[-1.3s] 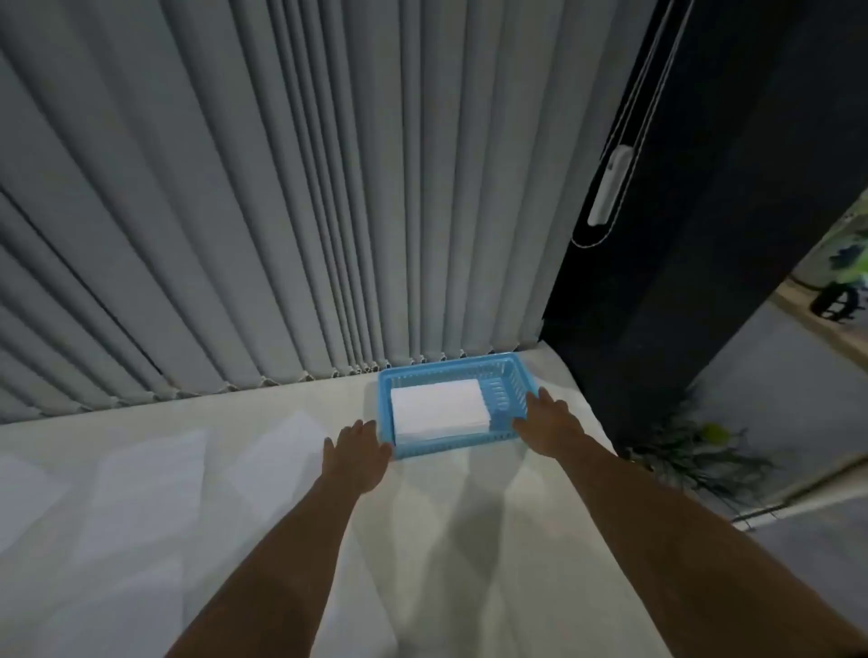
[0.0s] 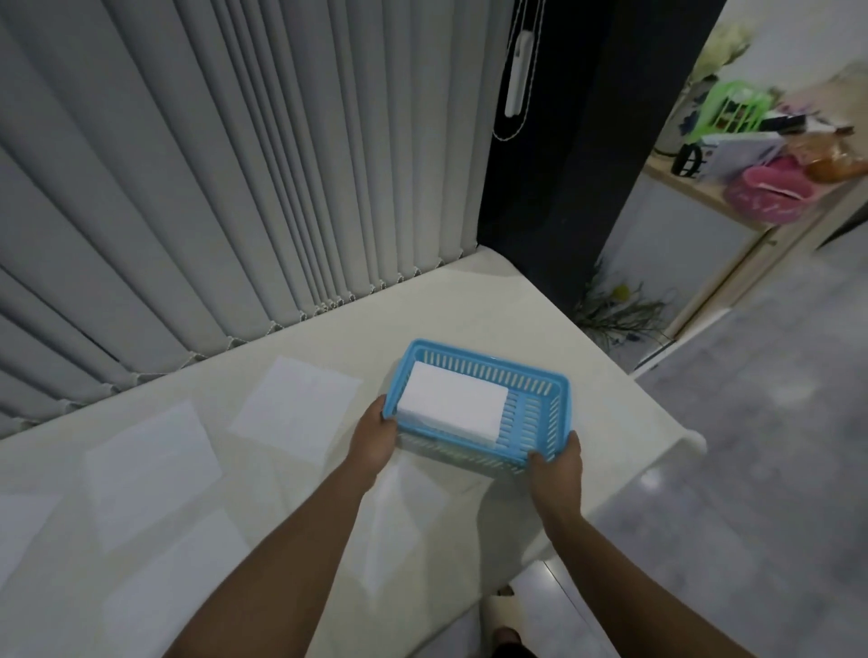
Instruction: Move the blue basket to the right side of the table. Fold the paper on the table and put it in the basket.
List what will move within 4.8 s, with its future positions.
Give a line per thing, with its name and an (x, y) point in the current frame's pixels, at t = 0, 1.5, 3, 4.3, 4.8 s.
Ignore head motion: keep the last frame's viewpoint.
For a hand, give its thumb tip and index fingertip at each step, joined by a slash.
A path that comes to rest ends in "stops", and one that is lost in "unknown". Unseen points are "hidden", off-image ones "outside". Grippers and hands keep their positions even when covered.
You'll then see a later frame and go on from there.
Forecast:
white paper sheet: (391, 522) (374, 526) (344, 472) (456, 381) (466, 412)
left hand: (393, 418)/(407, 397) (314, 540)/(318, 533) (343, 484)/(333, 468) (398, 370)/(404, 370) (389, 385)/(404, 383)
right hand: (536, 453)/(556, 433) (395, 463)/(397, 466) (383, 476)/(392, 502) (493, 393)/(500, 404) (514, 414)/(525, 422)

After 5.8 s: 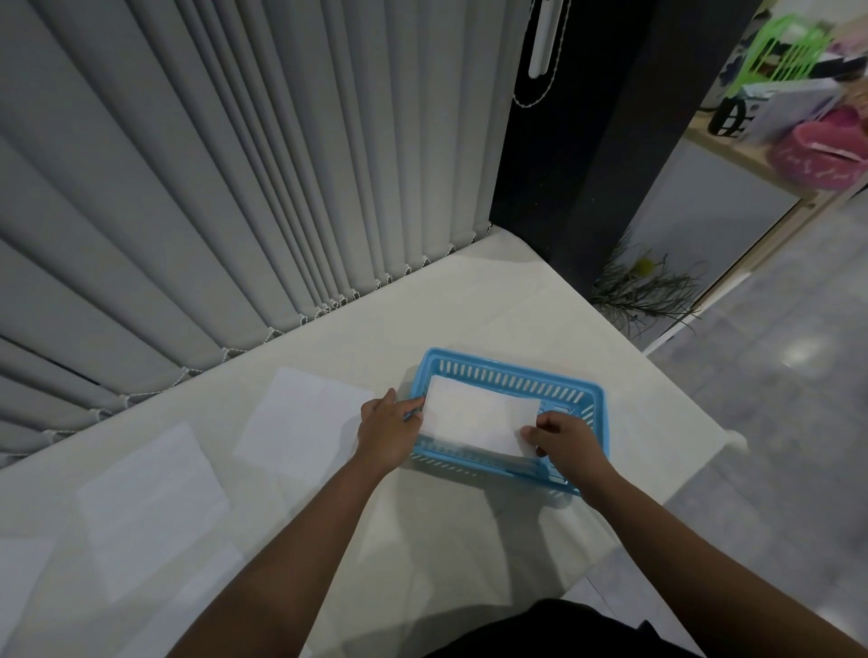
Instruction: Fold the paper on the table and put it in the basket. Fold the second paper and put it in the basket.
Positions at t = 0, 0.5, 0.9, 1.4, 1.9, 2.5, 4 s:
left hand: (414, 408)/(421, 396) (404, 407)/(424, 396) (417, 404)/(422, 395) (407, 407)/(419, 393) (413, 404)/(420, 382) (459, 424)/(446, 381) (262, 440)/(264, 427)
right hand: (524, 430)/(532, 444) (523, 431)/(534, 445) (527, 423)/(530, 439) (526, 421)/(528, 434) (526, 419)/(542, 420) (491, 440)/(505, 398) (290, 387)/(276, 387)

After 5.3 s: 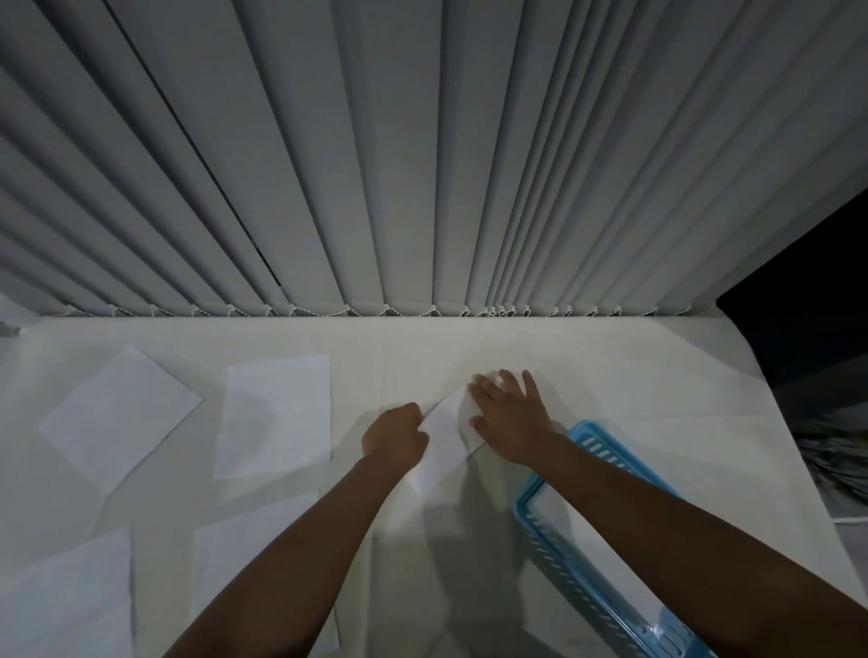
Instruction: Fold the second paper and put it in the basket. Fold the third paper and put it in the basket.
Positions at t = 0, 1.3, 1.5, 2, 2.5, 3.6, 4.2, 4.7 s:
blue plastic basket: (624, 549) (624, 549) (624, 549) (624, 549) (624, 549) (624, 549) (622, 543) (540, 531)
white paper sheet: (446, 437) (593, 490) (636, 516) (645, 553) (626, 543) (618, 540) (420, 512) (420, 512)
left hand: (421, 431)/(418, 427) (566, 487)/(568, 476) (573, 483)/(571, 470) (552, 482)/(563, 486) (547, 464)/(552, 457) (590, 524)/(595, 471) (533, 484)/(527, 471) (426, 496)/(443, 501)
right hand: (474, 415)/(474, 380) (601, 543)/(589, 541) (657, 569)/(644, 566) (683, 600)/(698, 625) (686, 598)/(681, 617) (625, 576)/(658, 533) (723, 607)/(774, 600) (628, 574)/(645, 544)

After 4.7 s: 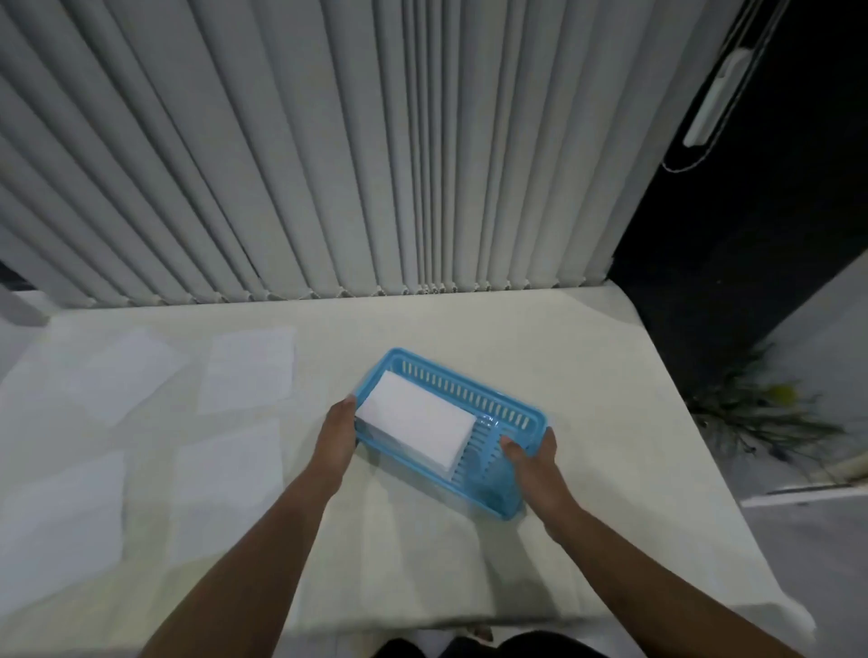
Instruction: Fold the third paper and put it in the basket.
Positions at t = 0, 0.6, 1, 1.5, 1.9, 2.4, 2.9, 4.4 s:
blue plastic basket: (449, 431) (386, 424) stops
white paper sheet: (226, 488) (226, 488) (226, 488) (226, 488) (222, 494) (208, 493) (205, 511) (182, 388)
left hand: (351, 397)/(366, 404) (271, 416)/(267, 414) (227, 454)/(222, 443) (181, 457)/(185, 431) (192, 463)/(204, 446) (178, 485)/(188, 473) (193, 514)/(206, 488) (161, 387)/(165, 399)
right hand: (504, 440)/(524, 427) (432, 423)/(467, 382) (336, 430)/(355, 385) (248, 441)/(251, 406) (250, 440)/(257, 427) (246, 460)/(250, 457) (221, 500)/(246, 494) (221, 402)/(220, 412)

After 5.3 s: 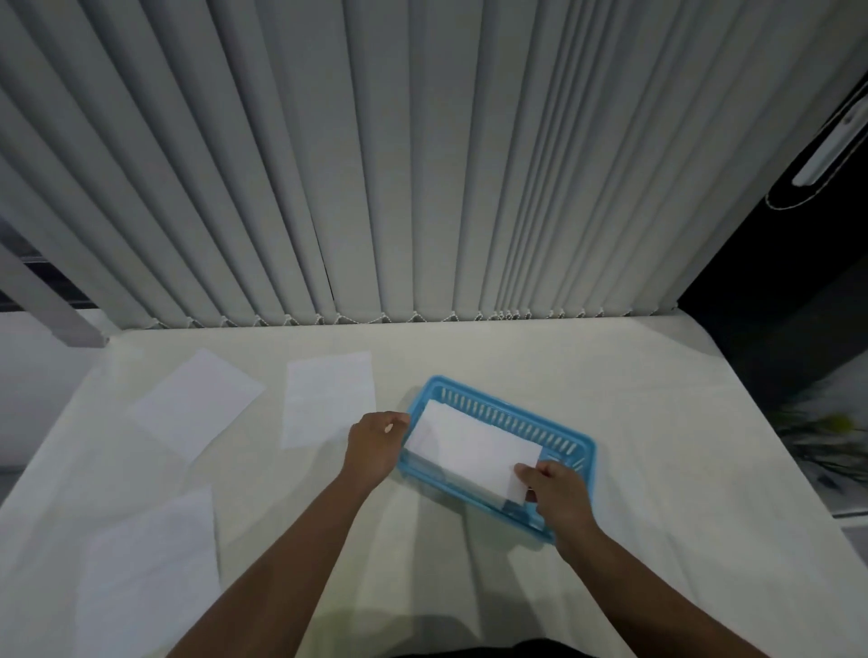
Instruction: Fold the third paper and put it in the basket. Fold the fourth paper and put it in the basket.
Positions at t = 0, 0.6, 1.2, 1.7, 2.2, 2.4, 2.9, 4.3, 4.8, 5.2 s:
white paper sheet: (328, 399) (328, 399) (328, 399) (328, 399) (328, 399) (328, 399) (328, 399) (335, 405) (332, 426) (340, 417)
left hand: (400, 417)/(410, 419) (392, 417)/(419, 414) (394, 422)/(420, 418) (393, 418)/(418, 414) (457, 453)/(450, 413) (453, 459)/(444, 413) (425, 444)/(411, 400) (299, 408)/(307, 403) (319, 425)/(318, 397) (314, 411)/(313, 390)
right hand: (519, 466)/(523, 487) (517, 451)/(513, 458) (518, 449)/(513, 456) (513, 445)/(518, 458) (475, 474)/(491, 432) (478, 479)/(494, 435) (471, 462)/(488, 425) (360, 392)/(362, 394) (334, 417)/(337, 390) (355, 407)/(371, 387)

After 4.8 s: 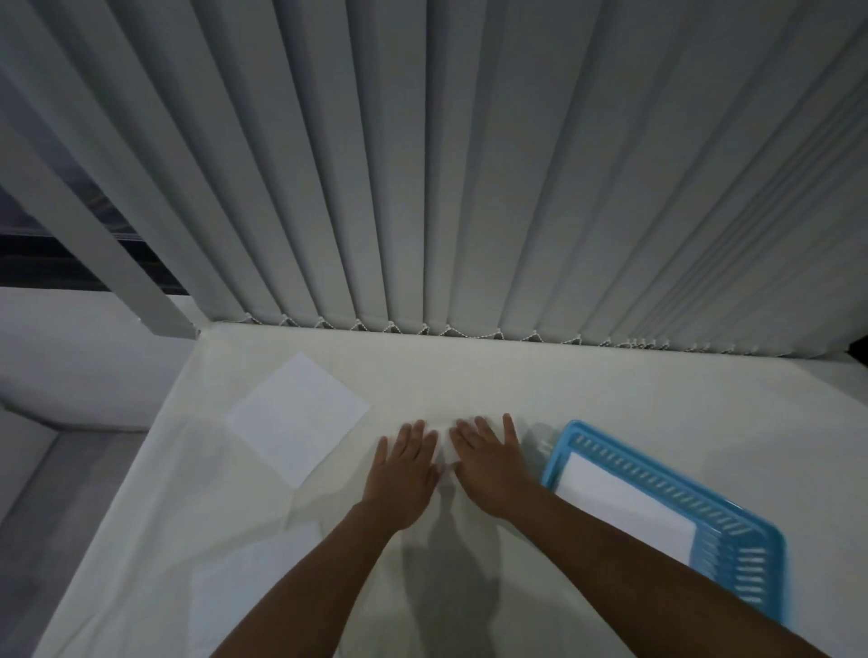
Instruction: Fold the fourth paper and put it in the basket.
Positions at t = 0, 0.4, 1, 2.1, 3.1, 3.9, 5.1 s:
white paper sheet: (445, 461) (455, 452) (485, 454) (688, 533) (636, 523) stops
left hand: (436, 463)/(430, 426) (430, 446)/(425, 417) (466, 441)/(470, 433) (605, 512)/(608, 514) (521, 469)/(544, 452) (521, 464)/(543, 450) (598, 507)/(590, 458)
right hand: (453, 456)/(452, 420) (482, 450)/(492, 422) (505, 490)/(495, 525) (710, 571)/(721, 586) (702, 555)/(701, 576) (683, 546)/(677, 560) (637, 547)/(652, 498)

